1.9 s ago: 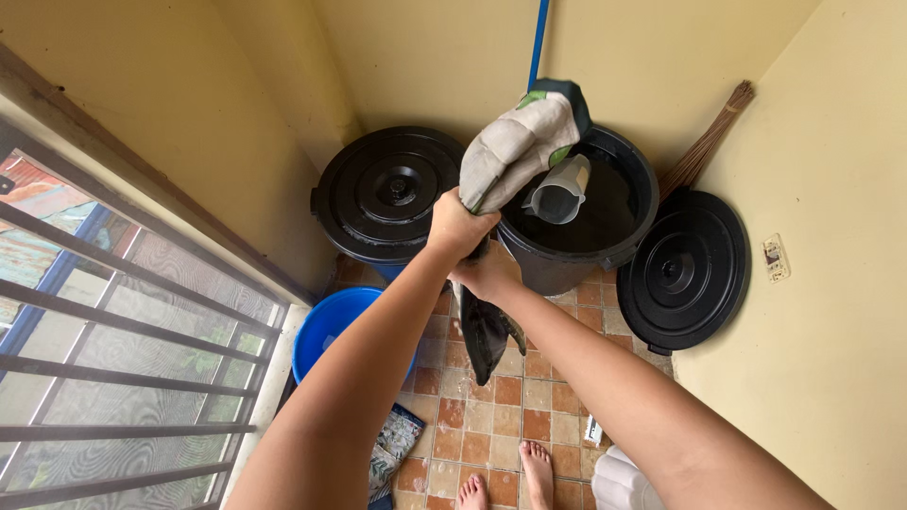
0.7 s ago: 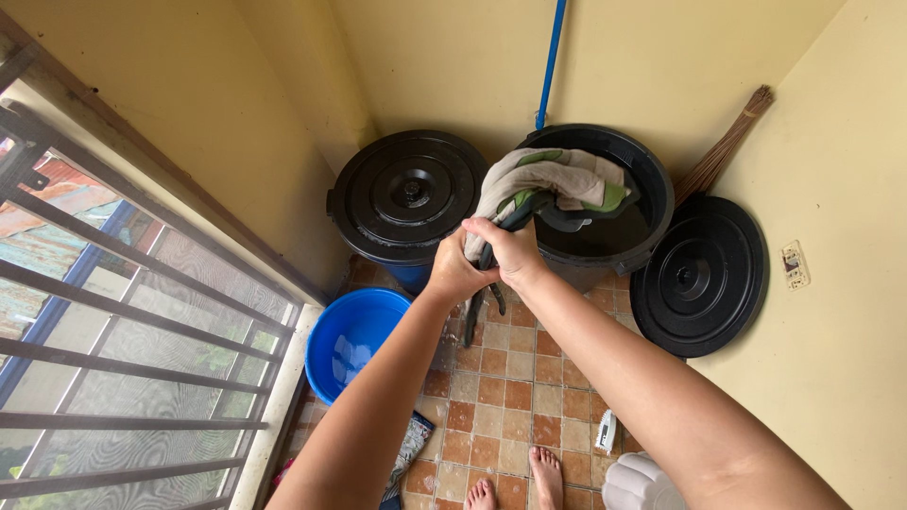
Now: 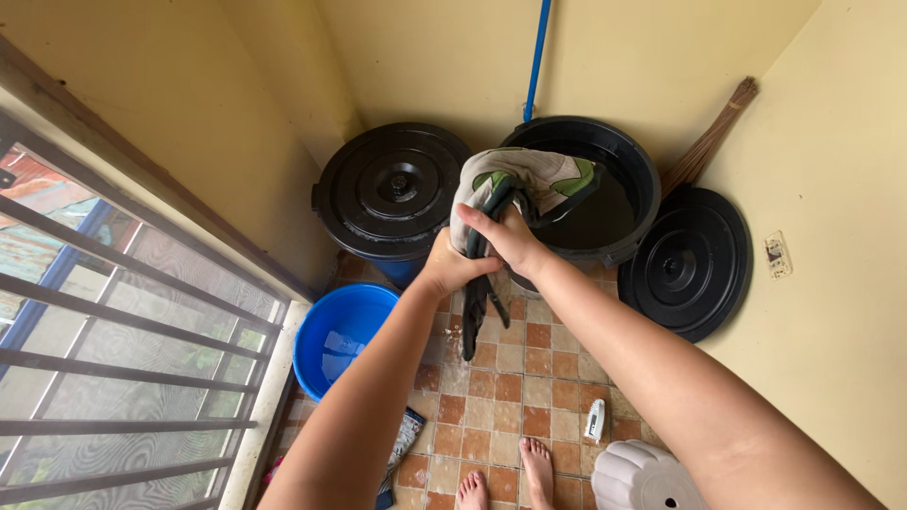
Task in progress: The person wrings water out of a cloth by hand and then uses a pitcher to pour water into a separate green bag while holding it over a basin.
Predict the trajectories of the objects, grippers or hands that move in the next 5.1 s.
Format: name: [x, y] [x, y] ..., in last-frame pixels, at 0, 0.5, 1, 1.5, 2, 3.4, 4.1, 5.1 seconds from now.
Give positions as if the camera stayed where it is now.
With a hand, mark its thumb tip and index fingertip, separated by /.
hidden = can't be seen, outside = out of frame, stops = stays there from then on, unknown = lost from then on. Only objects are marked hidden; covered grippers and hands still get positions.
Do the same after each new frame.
beige cloth with green leaf print: [499, 195] [478, 215] [483, 216] [480, 217] [497, 230] [514, 223] [474, 245] [418, 209]
left hand: [500, 264]/[495, 242] [498, 218]/[502, 187] [509, 232]/[503, 216] [508, 236]/[489, 224] [504, 207]/[500, 201] [523, 262]/[527, 244] [498, 249]/[487, 222] [413, 198]/[400, 200]
right hand: [467, 211]/[464, 207] [494, 275]/[472, 256] [459, 282]/[467, 261] [466, 285]/[482, 278] [558, 232]/[498, 270] [475, 324]/[465, 326] [487, 328]/[493, 299] [429, 177]/[436, 164]

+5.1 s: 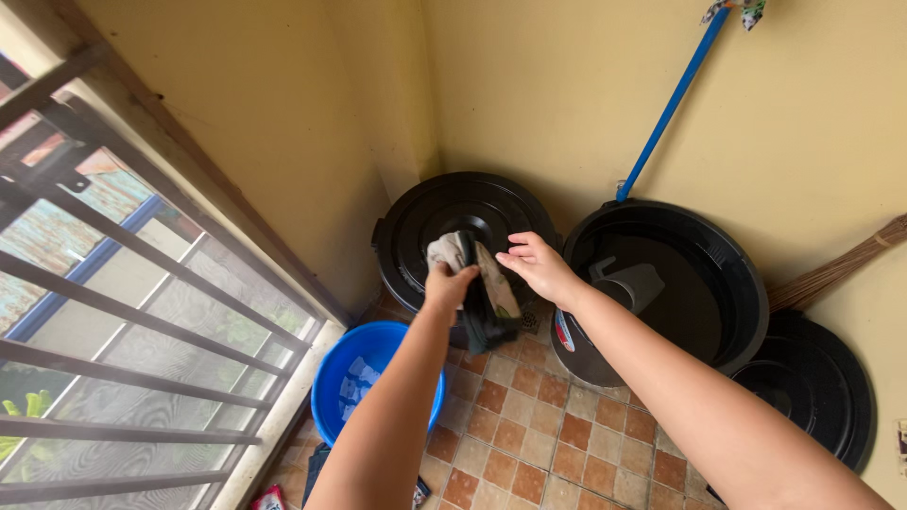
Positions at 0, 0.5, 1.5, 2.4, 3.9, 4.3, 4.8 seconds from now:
beige cloth with green leaf print: [479, 283] [475, 265] stops
floral and grey cloth with navy trim: [421, 492] [421, 492] [421, 492] [399, 469] [502, 348] [587, 332] [555, 304]
left hand: [475, 268]/[461, 264] [470, 274]/[463, 259] [259, 458]/[257, 454] [357, 472]/[349, 479] [458, 329]/[465, 269] [575, 277]/[555, 270] [551, 276]/[540, 259]
right hand: [501, 257]/[510, 240] [577, 270]/[571, 267] [346, 364]/[342, 369] [376, 408]/[376, 413] [497, 317]/[492, 291] [592, 268]/[596, 230] [637, 289]/[652, 270]

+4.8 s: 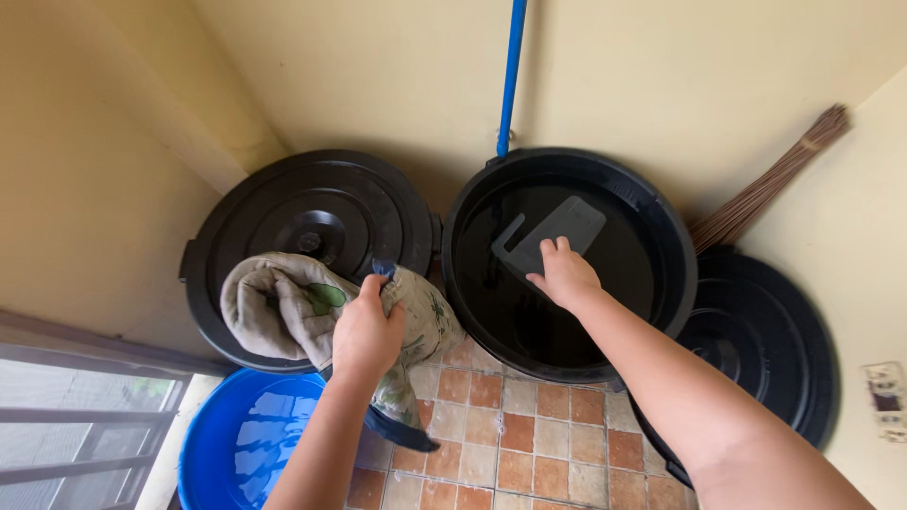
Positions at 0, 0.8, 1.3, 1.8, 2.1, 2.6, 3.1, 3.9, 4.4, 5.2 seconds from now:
floral and grey cloth with navy trim: [414, 340] [423, 316] [431, 316] [423, 326] [427, 329] [431, 331] [434, 339] [423, 370] [406, 444] [425, 451]
translucent plastic pitcher: [551, 237] [553, 244] [542, 286] [558, 312] [539, 318] [556, 328] [532, 328] [559, 284] [574, 401] [557, 450]
left hand: [397, 304]/[382, 281] [415, 292]/[404, 270] [424, 289]/[413, 267] [431, 298]/[401, 291] [431, 308]/[406, 305] [433, 308]/[406, 299] [420, 319]/[407, 325] [418, 308]/[424, 315] [433, 356]/[436, 356] [448, 362]/[437, 355]
right hand: [532, 280]/[547, 251] [558, 277]/[560, 251] [535, 306]/[553, 284] [511, 297]/[488, 282] [544, 295]/[522, 274] [580, 314]/[581, 302] [550, 323]/[562, 310] [607, 290]/[605, 258] [632, 371]/[611, 323] [569, 399]/[552, 366]

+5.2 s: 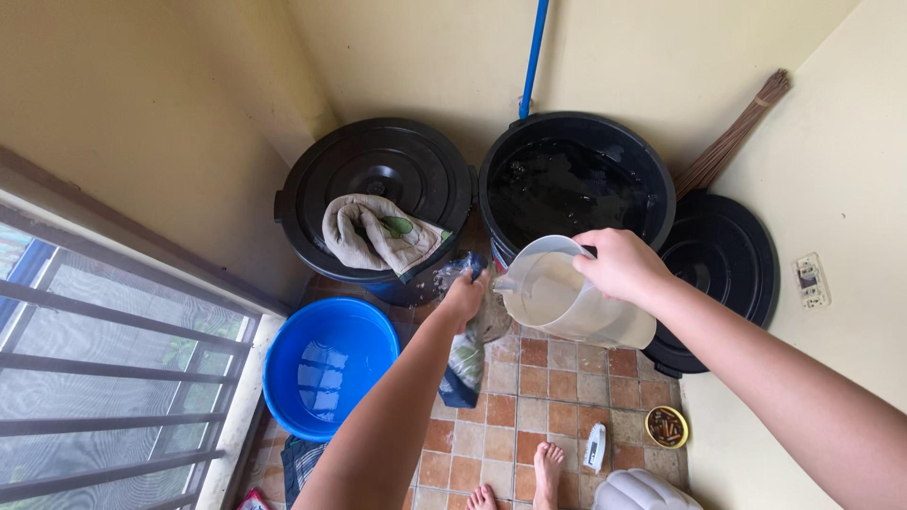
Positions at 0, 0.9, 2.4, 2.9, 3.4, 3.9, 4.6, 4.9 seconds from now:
floral and grey cloth with navy trim: [468, 340] [474, 327] [525, 352] [464, 310] [459, 325] [469, 314] [467, 311] [469, 306]
translucent plastic pitcher: [571, 295] [607, 305] [545, 277] [558, 313] [565, 291] [574, 257] [572, 268] [596, 268]
left hand: [483, 277]/[472, 277] [518, 286]/[500, 274] [490, 271]/[480, 277] [444, 271]/[442, 278] [456, 268]/[459, 278] [464, 278]/[466, 283] [471, 285]/[462, 265] [459, 251]/[460, 257]
right hand: [579, 260]/[568, 248] [603, 260]/[591, 251] [508, 310]/[531, 316] [540, 305]/[562, 264] [529, 298]/[528, 244] [522, 257]/[531, 204] [526, 284]/[506, 233] [541, 287]/[521, 237]

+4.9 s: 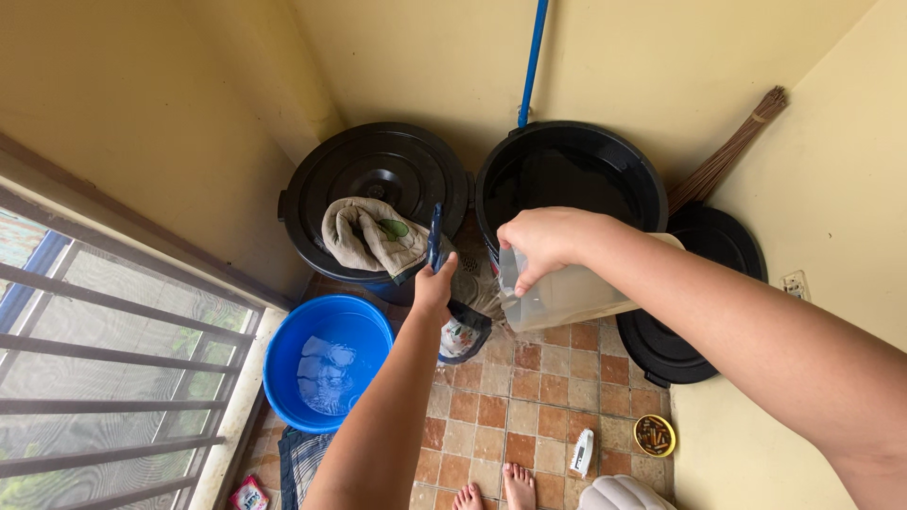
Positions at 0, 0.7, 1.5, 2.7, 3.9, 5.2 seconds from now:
floral and grey cloth with navy trim: [461, 309] [489, 316] [459, 303] [452, 284] [461, 296] [469, 309]
translucent plastic pitcher: [574, 286] [595, 206] [550, 205] [589, 264] stops
left hand: [453, 255]/[454, 260] [483, 265]/[474, 262] [458, 259]/[445, 260] [446, 210]/[327, 161] [455, 157]/[454, 179] [475, 190]/[450, 185]
right hand: [525, 298]/[510, 247] [507, 274]/[496, 238] [558, 207]/[563, 167] [442, 207]/[431, 208] [490, 178]/[401, 241] [425, 280]/[443, 264]

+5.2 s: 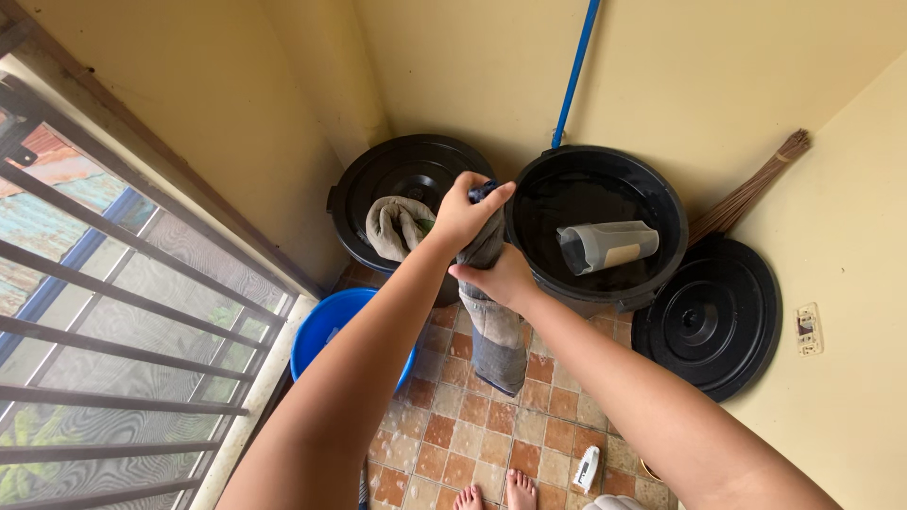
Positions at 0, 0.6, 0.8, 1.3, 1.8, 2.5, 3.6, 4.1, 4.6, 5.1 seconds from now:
floral and grey cloth with navy trim: [492, 300] [483, 207] [477, 200] [487, 204] [462, 208] [471, 187] [506, 198] [520, 153] stops
left hand: [507, 192]/[484, 188] [509, 246]/[425, 217] [491, 234]/[439, 200] [504, 257]/[494, 235] [470, 225]/[478, 217] [490, 197]/[484, 183] [514, 236]/[477, 176] [502, 276]/[473, 216] [513, 281]/[496, 250] [513, 284]/[492, 244]
right hand: [454, 269]/[471, 259] [450, 209]/[458, 198] [448, 205]/[457, 186] [470, 193]/[469, 187] [537, 196]/[473, 235] [455, 269]/[453, 251] [458, 259]/[463, 243] [450, 222]/[449, 210] [461, 223]/[468, 213] [466, 219]/[477, 208]

